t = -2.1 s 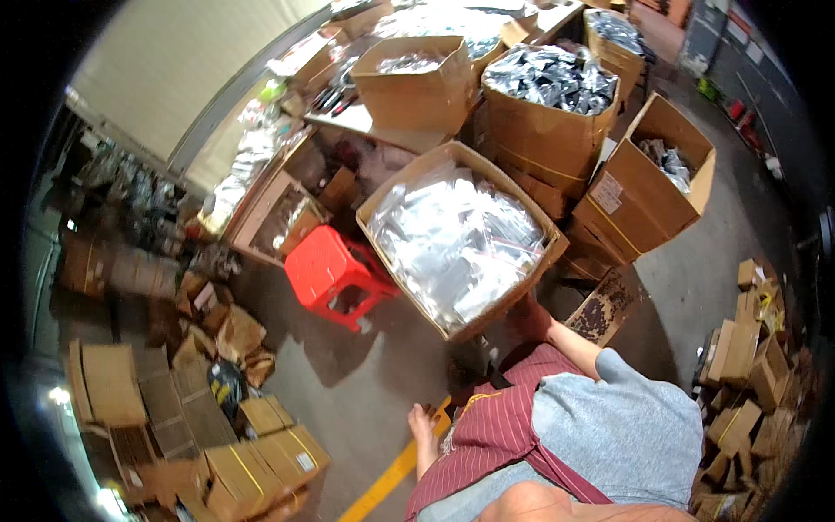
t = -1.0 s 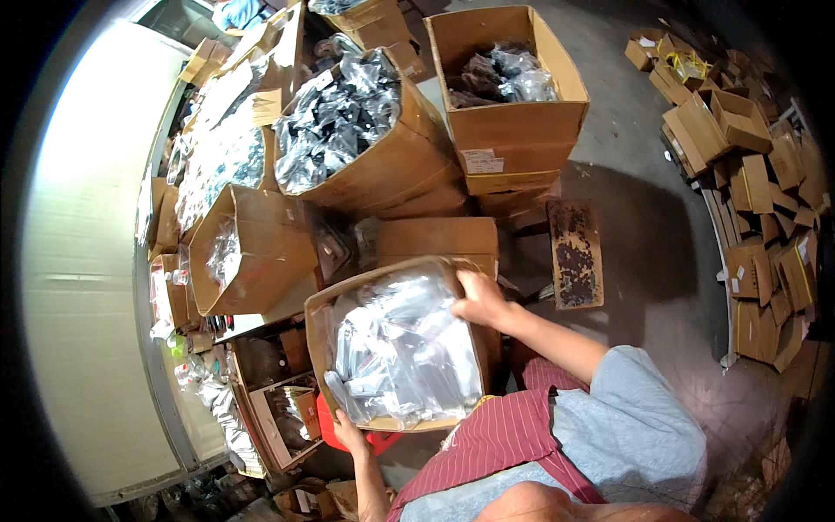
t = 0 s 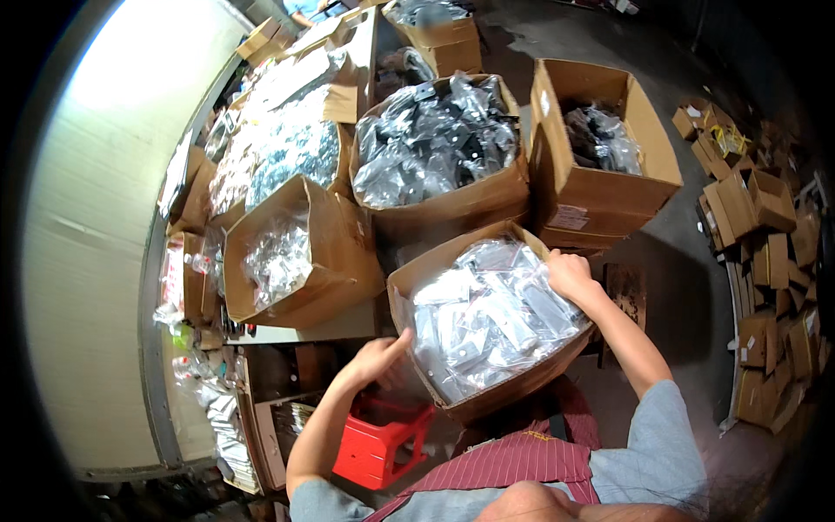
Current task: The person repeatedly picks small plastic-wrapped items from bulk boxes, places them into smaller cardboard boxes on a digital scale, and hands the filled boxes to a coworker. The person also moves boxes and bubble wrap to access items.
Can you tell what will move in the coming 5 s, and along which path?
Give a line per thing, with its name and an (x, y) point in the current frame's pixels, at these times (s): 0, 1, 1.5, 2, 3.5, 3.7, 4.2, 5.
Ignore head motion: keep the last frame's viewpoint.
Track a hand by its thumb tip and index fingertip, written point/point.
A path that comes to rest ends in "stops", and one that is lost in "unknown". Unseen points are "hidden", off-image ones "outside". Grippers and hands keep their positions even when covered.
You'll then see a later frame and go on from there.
large cardboard box of wrapped silver parts: (491, 317) (556, 298) (564, 311) (565, 317) (493, 289) (494, 287) (466, 291) (470, 296)
left hand: (407, 333)/(404, 363) (469, 269)/(460, 269) (435, 335)/(420, 341) (499, 311)/(484, 315) (428, 349)/(426, 357) (429, 343)/(428, 355) (422, 360)/(418, 374) (446, 372)/(452, 371)
right hand: (556, 269)/(558, 262) (622, 358)/(629, 366) (612, 360)/(615, 367) (618, 362)/(622, 372) (565, 320)/(577, 334) (564, 316)/(576, 329) (541, 306)/(550, 311) (563, 334)/(560, 340)

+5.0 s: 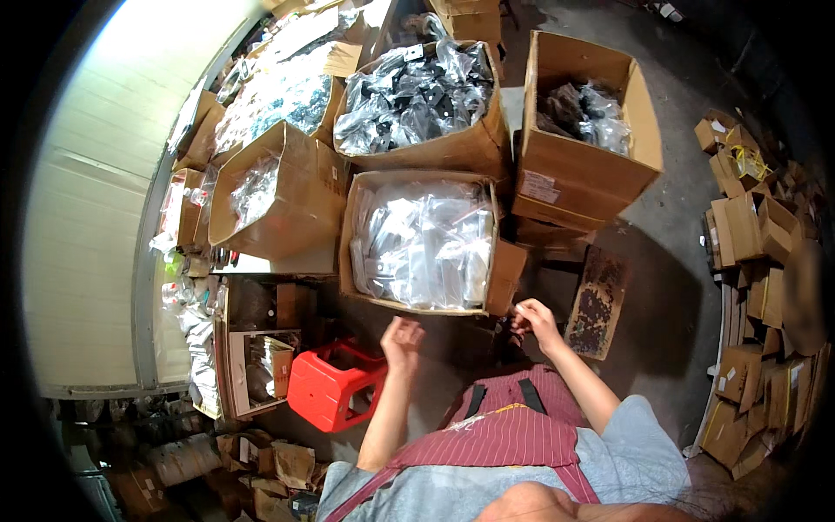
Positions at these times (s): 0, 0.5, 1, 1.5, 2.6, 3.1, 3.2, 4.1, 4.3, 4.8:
clipboard with white papers: hidden hidden hidden hidden (299, 48) (299, 48) (299, 48) (311, 47) (311, 44) (229, 66)
left hand: (397, 319)/(403, 320) (540, 433)/(535, 428) (592, 383)/(585, 378) (678, 271)/(664, 255) (611, 81)/(602, 90) (487, 44)/(482, 54) (474, 41)/(470, 52) (330, 47)/(327, 52) (320, 52)/(318, 58) (263, 107)/(257, 114)
right hand: (521, 305)/(518, 311) (599, 446)/(604, 448) (670, 407)/(667, 407) unknown

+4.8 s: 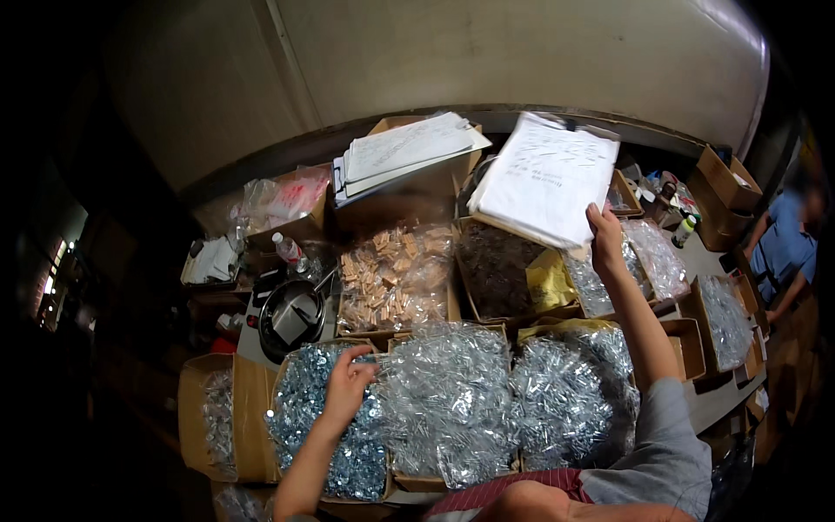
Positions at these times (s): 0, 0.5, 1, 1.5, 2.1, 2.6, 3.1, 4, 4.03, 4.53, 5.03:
clipboard with white papers: (548, 179) (531, 181) stops
small bag of wooden dowels: hidden hidden (368, 250) (393, 299) (467, 337) (595, 348) (630, 367) (654, 359) (653, 362) (666, 365) (666, 365)
bunch of small clear hardware packets: hidden hidden hidden (506, 245) (611, 267) (604, 270) (644, 264) (711, 289) (714, 286) (664, 354) (663, 349)
left hand: (370, 369)/(368, 351) (369, 274)/(367, 249) (360, 227)/(364, 227) (395, 255)/(405, 268) (483, 303)/(485, 319) (607, 312)/(611, 322) (640, 338)/(634, 338) (666, 340)/(653, 335) (665, 345)/(653, 336) (582, 370)/(574, 359) (636, 418)/(646, 401)
right hand: (591, 205)/(581, 205) (527, 206)/(528, 203) (526, 250)/(518, 242) (506, 235)/(502, 237) (609, 263)/(613, 261) (620, 266)/(617, 266) (656, 259)/(657, 252) (718, 283)/(719, 280) (721, 282)/(721, 279) (685, 356)/(681, 346) (661, 375)/(632, 384)

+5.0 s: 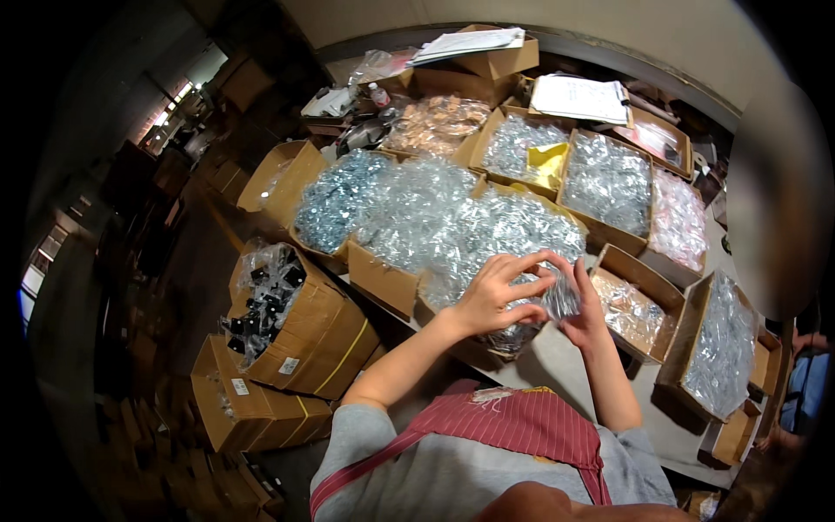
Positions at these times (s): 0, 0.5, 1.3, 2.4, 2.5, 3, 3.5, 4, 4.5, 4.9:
bunch of clear bags of screws and metal fittings: (558, 295) (491, 300) (440, 283) (518, 335) (517, 337) (443, 332) (616, 323) (644, 315) stops
left hand: (527, 288)/(541, 272) (401, 254)/(396, 256) (356, 191)/(355, 196) (269, 171)/(269, 176) (267, 158)/(271, 160) (430, 293)/(438, 292) (423, 315)/(435, 310) (261, 261)/(264, 255) (252, 250)/(250, 249) (265, 243)/(264, 243)
right hand: (575, 264)/(546, 257) (478, 274)/(480, 257) (439, 235)/(418, 245) (534, 300)/(512, 299) (536, 302)/(507, 298) (456, 302)/(442, 306) (645, 304)/(629, 300) (586, 285)/(613, 276) (646, 314)/(659, 320) (542, 444)/(545, 449)

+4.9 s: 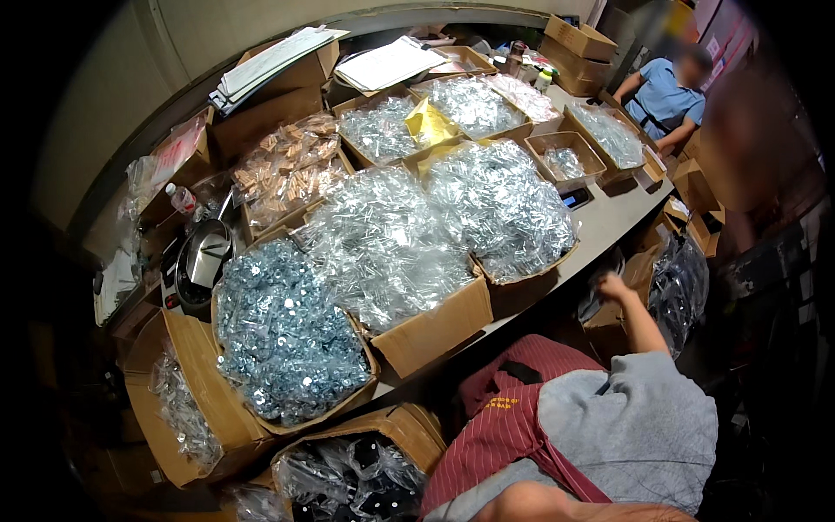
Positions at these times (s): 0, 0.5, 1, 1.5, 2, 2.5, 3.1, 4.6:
plastic-wrapped silver part: hidden hidden (306, 477) (557, 180) (560, 151) stops
left hand: (240, 487)/(237, 489) (219, 489)/(216, 493) (286, 488)/(273, 480) (516, 308)/(507, 301) (466, 362)/(441, 359) (363, 471)/(343, 486) (363, 488)/(353, 490) (386, 501)/(364, 504)
right hand: (600, 289)/(603, 289) (580, 287)/(588, 283) (494, 344)/(462, 324) (586, 172)/(580, 170) (593, 150)/(578, 152) (580, 167)/(579, 156) (553, 306)/(542, 309) (426, 468)/(397, 471)

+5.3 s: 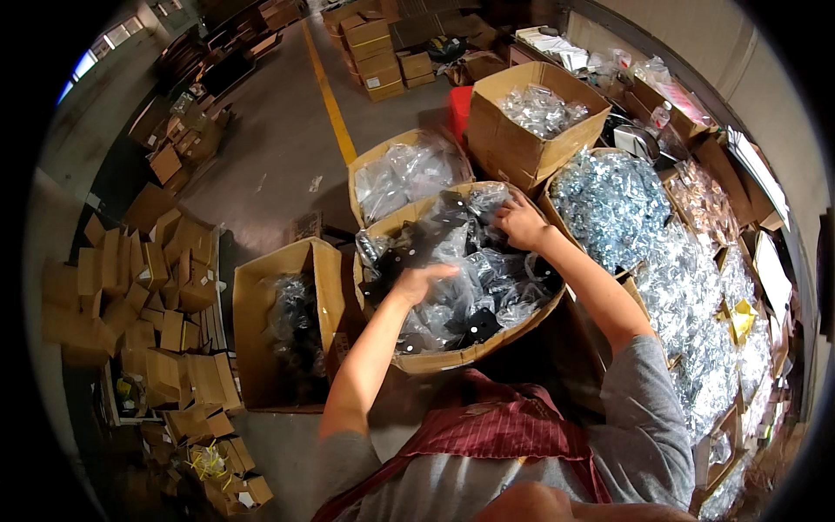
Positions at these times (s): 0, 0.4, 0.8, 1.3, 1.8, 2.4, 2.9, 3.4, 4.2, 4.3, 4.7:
small bag of wooden dowels: hidden hidden hidden hidden hidden (700, 423) (722, 437) hidden hidden hidden hidden
bunch of clear bags of screws and metal fittings: (717, 455) (717, 455) (717, 455) (717, 455) (717, 455) (717, 455) (715, 469) hidden outside hidden hidden
plastic-wrapped silver part: (724, 446) (724, 446) (724, 446) (724, 446) (724, 446) (724, 446) (742, 466) hidden hidden hidden hidden
bunch of bagged metal legs with black plates: (437, 248) (434, 250) (439, 254) (501, 302) (656, 408) (701, 396) (726, 385) (758, 453) (729, 510) (725, 510) hidden
small taped cardboard weighing box: (715, 453) (715, 453) (715, 453) (715, 453) (715, 453) (697, 428) (711, 450) hidden hidden hidden outside
left hand: (447, 268)/(455, 256) (391, 226)/(435, 220) (442, 275)/(419, 236) (521, 324)/(523, 291) (631, 408)/(647, 383) (709, 384)/(710, 380) (738, 374)/(736, 369) (767, 450)/(762, 451) (739, 508)/(735, 510) (733, 510)/(729, 512) (746, 479)/(746, 475)
right hand: (511, 234)/(498, 224) (505, 202)/(509, 203) (481, 234)/(468, 225) (531, 305)/(532, 258) (669, 429)/(694, 398) (704, 477)/(693, 473) (700, 506)/(701, 488) unknown

